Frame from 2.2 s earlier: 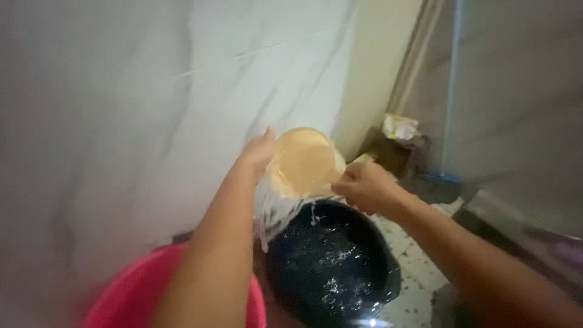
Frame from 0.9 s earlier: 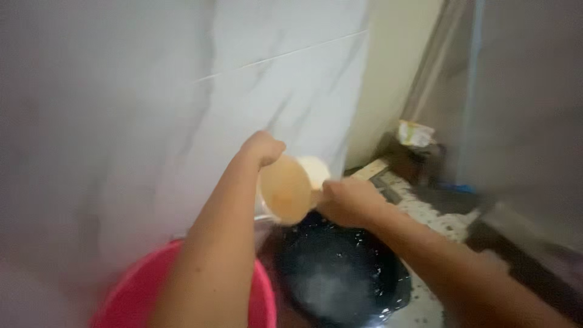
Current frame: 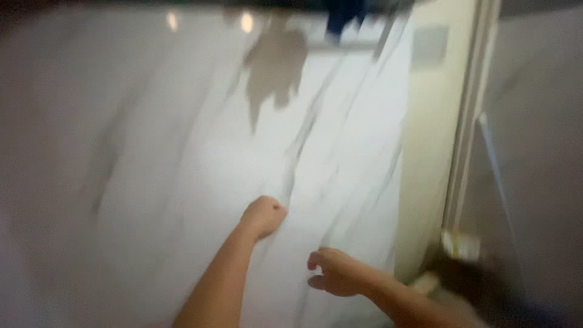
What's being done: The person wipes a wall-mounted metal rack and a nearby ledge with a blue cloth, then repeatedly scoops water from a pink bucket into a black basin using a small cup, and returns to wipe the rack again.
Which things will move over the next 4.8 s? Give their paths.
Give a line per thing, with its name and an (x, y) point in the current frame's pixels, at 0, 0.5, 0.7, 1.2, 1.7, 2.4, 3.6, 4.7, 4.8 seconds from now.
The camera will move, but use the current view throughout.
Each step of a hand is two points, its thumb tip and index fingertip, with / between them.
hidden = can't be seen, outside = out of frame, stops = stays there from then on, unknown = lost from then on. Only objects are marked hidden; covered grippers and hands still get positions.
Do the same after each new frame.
blue cloth: (344, 16) (344, 16) (344, 16) outside outside outside outside outside outside
left hand: (282, 212)/(277, 220) (306, 55)/(292, 33) outside outside outside outside outside outside outside
right hand: (312, 284)/(314, 273) (371, 131)/(374, 108) (351, 65)/(361, 31) (295, 17)/outside outside outside outside outside outside

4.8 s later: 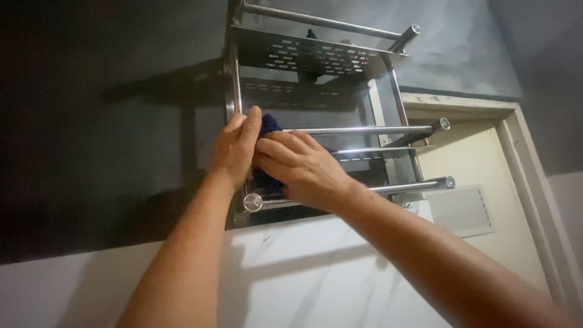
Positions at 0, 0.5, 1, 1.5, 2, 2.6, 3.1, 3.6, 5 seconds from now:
blue cloth: (269, 150) (338, 151) (278, 158) (369, 160) (302, 162) (299, 178) (354, 164) (376, 135) (344, 144)
left hand: (253, 111)/(258, 133) (260, 111)/(257, 134) (271, 116)/(269, 127) (276, 117)/(269, 135) (272, 118)/(264, 140) (263, 123)/(265, 100) (329, 158)/(329, 109) (292, 146)/(292, 139) (336, 121)/(293, 121)
right hand: (279, 177)/(253, 160) (347, 171)/(327, 157) (301, 184)/(272, 181) (381, 175)/(363, 169) (338, 177)/(311, 179) (268, 151)/(267, 119) (333, 152)/(340, 124) (367, 143)/(376, 125) (333, 170)/(325, 136)

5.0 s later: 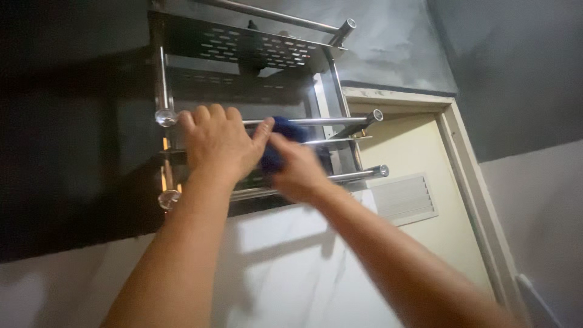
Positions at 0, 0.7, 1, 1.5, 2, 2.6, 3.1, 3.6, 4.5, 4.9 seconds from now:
blue cloth: (282, 144) (361, 98) (341, 139) (359, 121) (323, 127) (350, 148) (320, 118) (323, 124) (329, 136) (354, 132)
left hand: (269, 121)/(227, 123) (307, 142)/(292, 110) (334, 154)/(328, 111) (356, 135)/(324, 113) (356, 116)/(314, 103) (344, 111)/(306, 106) (334, 124)/(310, 107) (347, 118)/(311, 105) (339, 116)/(304, 101) (338, 141)/(312, 111)
right hand: (273, 172)/(262, 137) (346, 111)/(356, 101) (332, 108)/(335, 106) (366, 97)/(361, 107) (327, 95)/(323, 99) (352, 145)/(345, 143) (331, 95)/(323, 96) unknown

